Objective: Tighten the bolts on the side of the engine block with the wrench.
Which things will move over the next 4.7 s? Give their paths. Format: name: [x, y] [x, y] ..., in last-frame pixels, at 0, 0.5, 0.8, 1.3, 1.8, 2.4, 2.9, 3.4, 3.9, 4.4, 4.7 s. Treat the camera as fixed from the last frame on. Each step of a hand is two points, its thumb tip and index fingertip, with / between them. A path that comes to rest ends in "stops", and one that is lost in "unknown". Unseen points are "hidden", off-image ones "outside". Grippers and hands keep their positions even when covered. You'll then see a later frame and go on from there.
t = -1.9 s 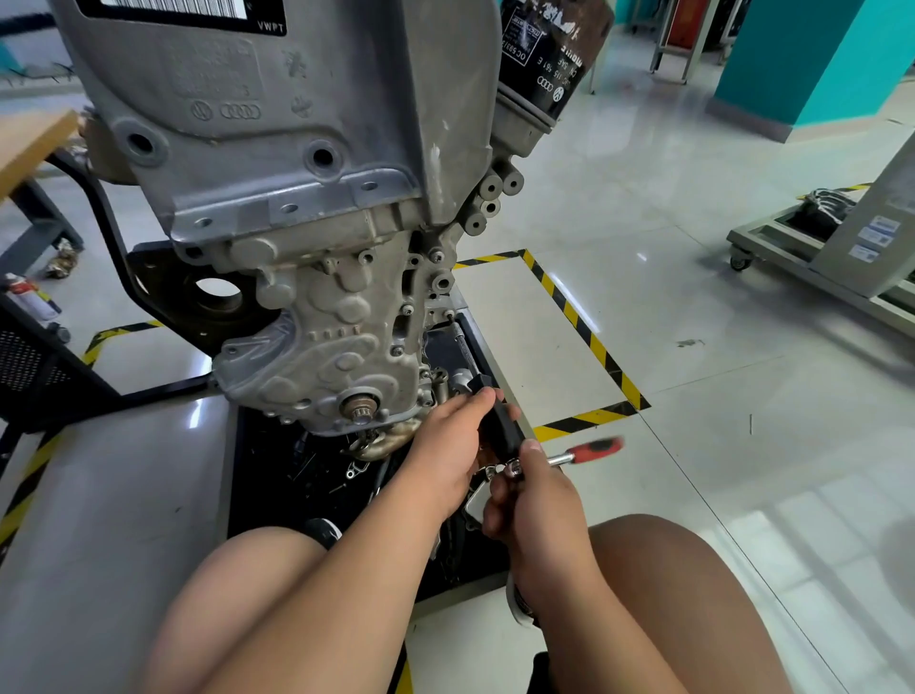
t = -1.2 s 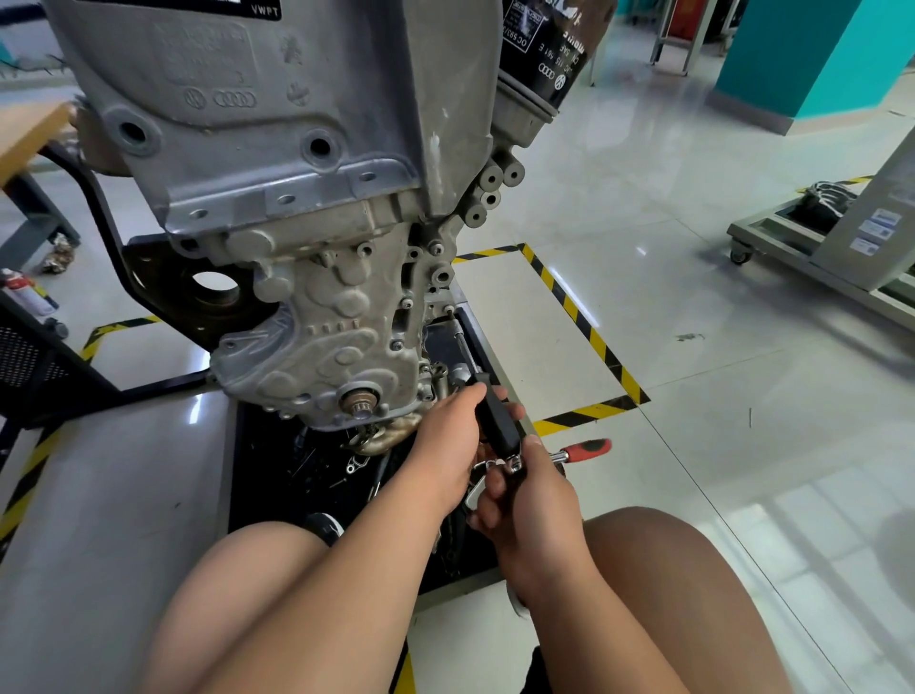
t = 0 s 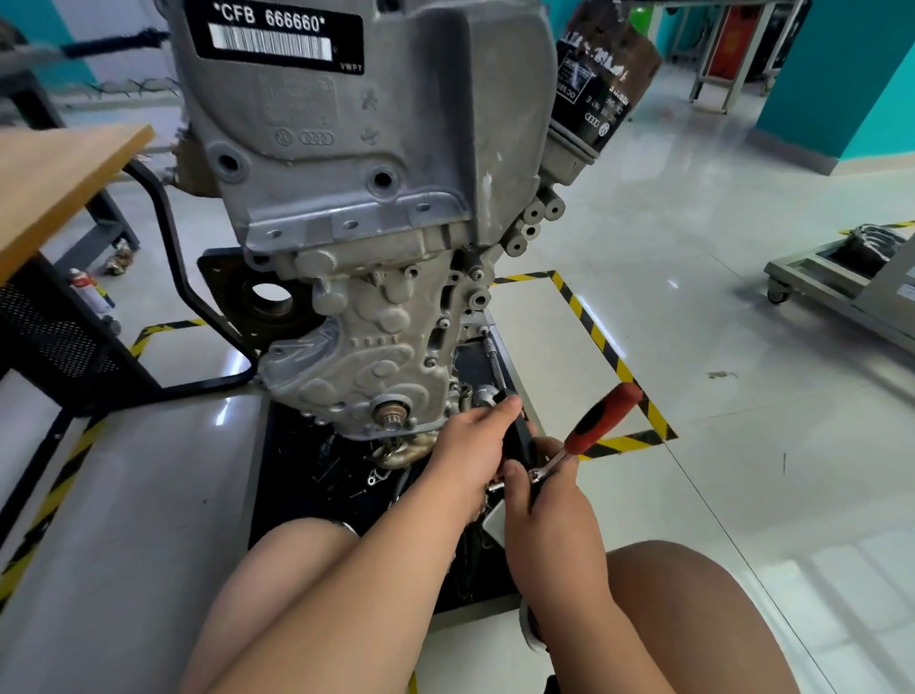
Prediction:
red-handled ratchet wrench with black socket extension: [555, 462] [551, 454] [574, 483] [549, 476] [570, 474] [576, 480] [569, 478] [546, 474] [572, 479] [556, 477] [572, 484]
left hand: [519, 397]/[533, 425] [513, 401]/[533, 419] [516, 416]/[529, 437] [504, 417]/[521, 437] [511, 425]/[516, 437] [512, 445]/[524, 452] [512, 437]/[519, 452] [523, 444]/[529, 457] [519, 443]/[530, 452] [511, 433]/[522, 445] [520, 442]/[528, 454]
right hand: [510, 459]/[527, 437] [508, 458]/[519, 426] [532, 461]/[497, 486] [500, 470]/[500, 457] [523, 467]/[517, 468] [535, 465]/[511, 488] [524, 469]/[514, 465] [504, 478]/[535, 425] [528, 467]/[512, 477] [512, 470]/[527, 445] [532, 468]/[499, 505]

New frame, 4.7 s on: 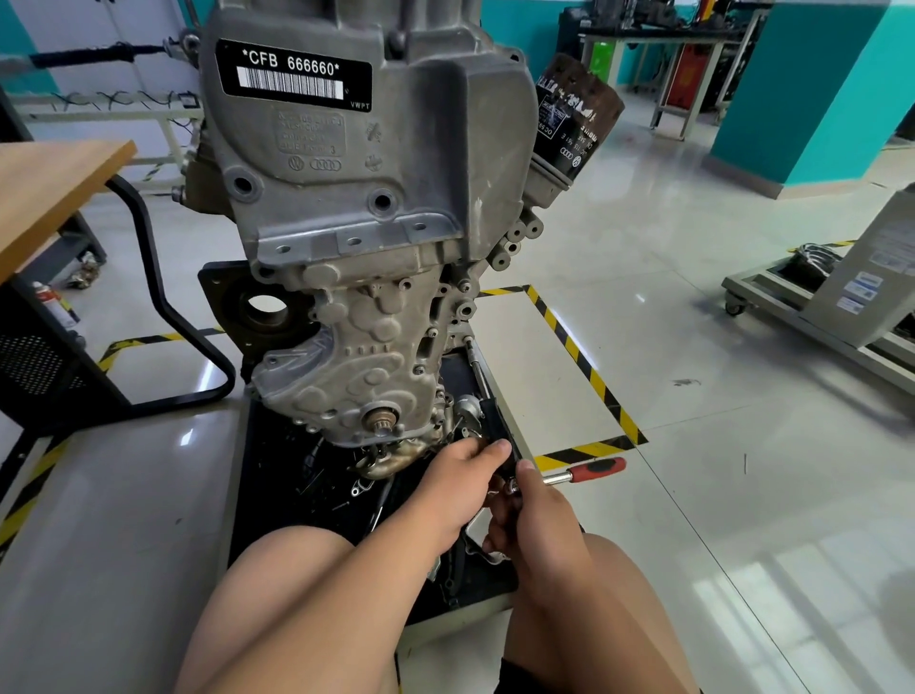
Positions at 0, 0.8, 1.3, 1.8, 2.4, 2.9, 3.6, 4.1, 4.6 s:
red-handled ratchet wrench with black socket extension: [555, 478] [561, 469] [551, 481] [536, 474] [532, 474] [557, 478] [556, 477] [532, 477] [542, 481]
right hand: [518, 464]/[488, 500] [524, 467]/[521, 461] [514, 471]/[491, 494] [496, 482]/[511, 443] [495, 482]/[515, 437] [518, 469]/[495, 485] [517, 467]/[497, 490] [495, 479]/[504, 452] [528, 460]/[505, 477]

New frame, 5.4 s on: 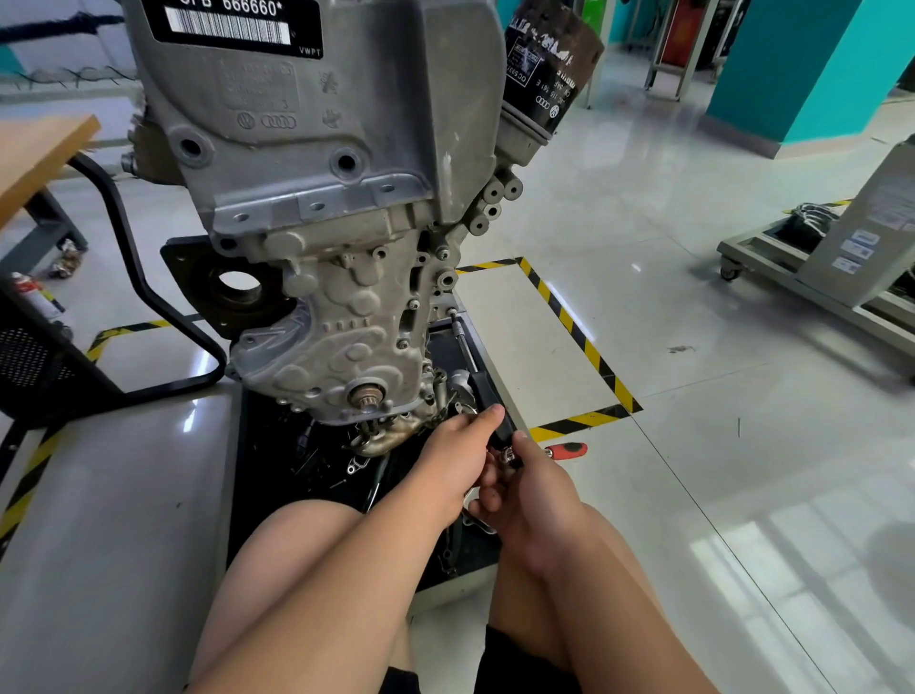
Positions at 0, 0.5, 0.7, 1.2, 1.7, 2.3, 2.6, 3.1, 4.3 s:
red-handled ratchet wrench with black socket extension: [538, 454] [533, 438] [548, 445] [519, 438] [546, 449] [524, 442] [544, 446] [527, 447] [545, 445]
left hand: [499, 406]/[503, 437] [499, 398]/[503, 420] [497, 401]/[502, 431] [501, 403]/[503, 426] [500, 403]/[505, 434] [494, 396]/[505, 420] [501, 406]/[503, 437] [497, 401]/[500, 426] [502, 399]/[512, 420]
right hand: [505, 434]/[480, 456] [494, 441]/[505, 415] [509, 435]/[490, 449] [486, 452]/[490, 407] [507, 438]/[488, 465] [486, 446]/[483, 431] [506, 438]/[479, 463] [491, 449]/[490, 427] [513, 434]/[487, 452]

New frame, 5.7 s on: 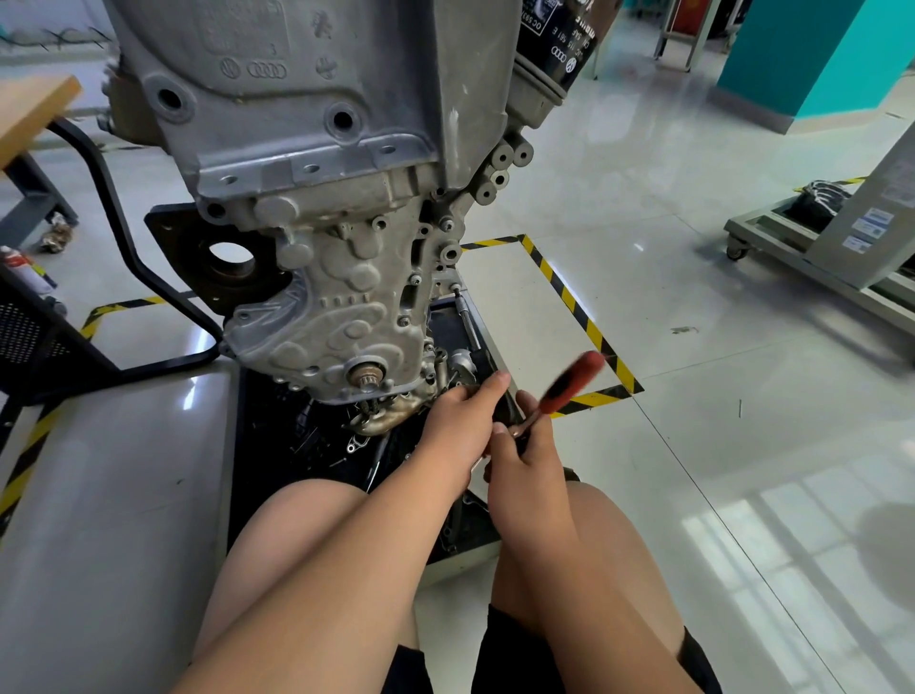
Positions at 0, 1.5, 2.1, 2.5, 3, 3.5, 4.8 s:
red-handled ratchet wrench with black socket extension: [530, 421] [551, 406] [531, 418] [552, 425] [529, 426] [548, 422] [553, 428]
right hand: [498, 422]/[501, 394] [504, 413]/[524, 401] [499, 422]/[500, 393] [523, 416]/[499, 432] [492, 427]/[490, 407] [509, 418]/[496, 416] [521, 420]/[495, 438]

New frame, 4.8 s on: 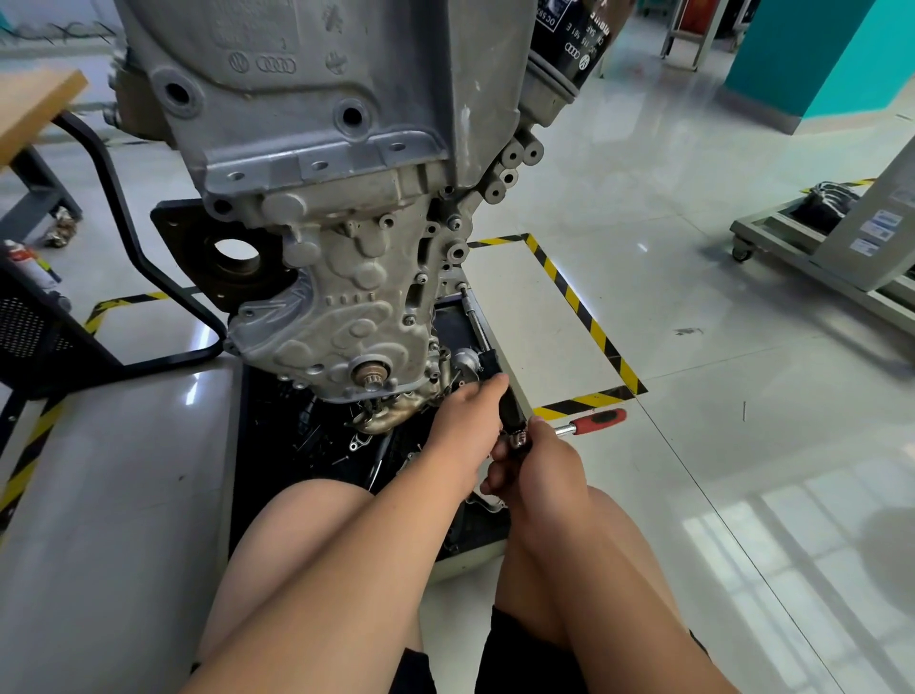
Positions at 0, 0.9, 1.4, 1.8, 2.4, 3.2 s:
red-handled ratchet wrench with black socket extension: [559, 431] [552, 434] [555, 430] [565, 423] [612, 407] [605, 400]
left hand: [503, 376]/[509, 401] [499, 373]/[516, 398] [498, 374]/[515, 394] [461, 292]/[481, 300] [457, 282]/[481, 290] [490, 285]/[514, 278]
right hand: [527, 422]/[500, 440] [517, 419]/[486, 434] [521, 410]/[489, 433] [523, 409]/[510, 430] [561, 393]/[559, 414] [556, 386]/[543, 403]

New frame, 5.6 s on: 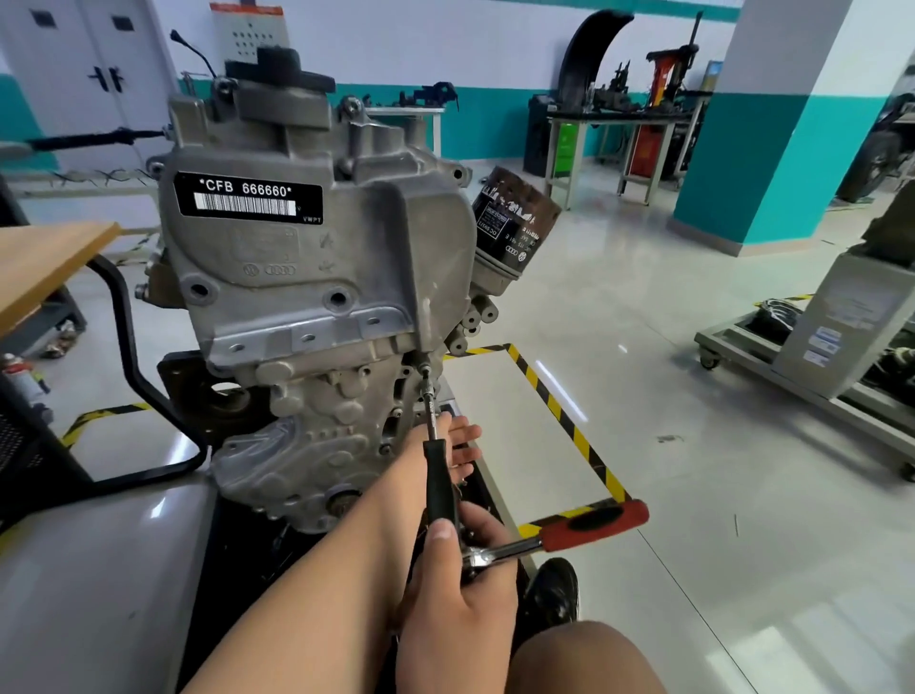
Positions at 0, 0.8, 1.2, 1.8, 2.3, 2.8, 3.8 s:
red-handled ratchet wrench with black socket extension: [515, 548] [511, 562] [515, 523] [518, 558] [502, 533] [549, 534] [567, 520]
left hand: [446, 416]/[471, 427] [445, 456]/[479, 467] [468, 455]/[494, 462] [445, 460]/[484, 467] [456, 452]/[483, 466] [442, 431]/[480, 447] [454, 432]/[461, 420]
right hand: [435, 521]/[447, 506] [477, 504]/[445, 495] [461, 525]/[482, 491] [478, 511]/[432, 518] [436, 541]/[460, 485] [494, 505]/[466, 514] [515, 505]/[495, 513]

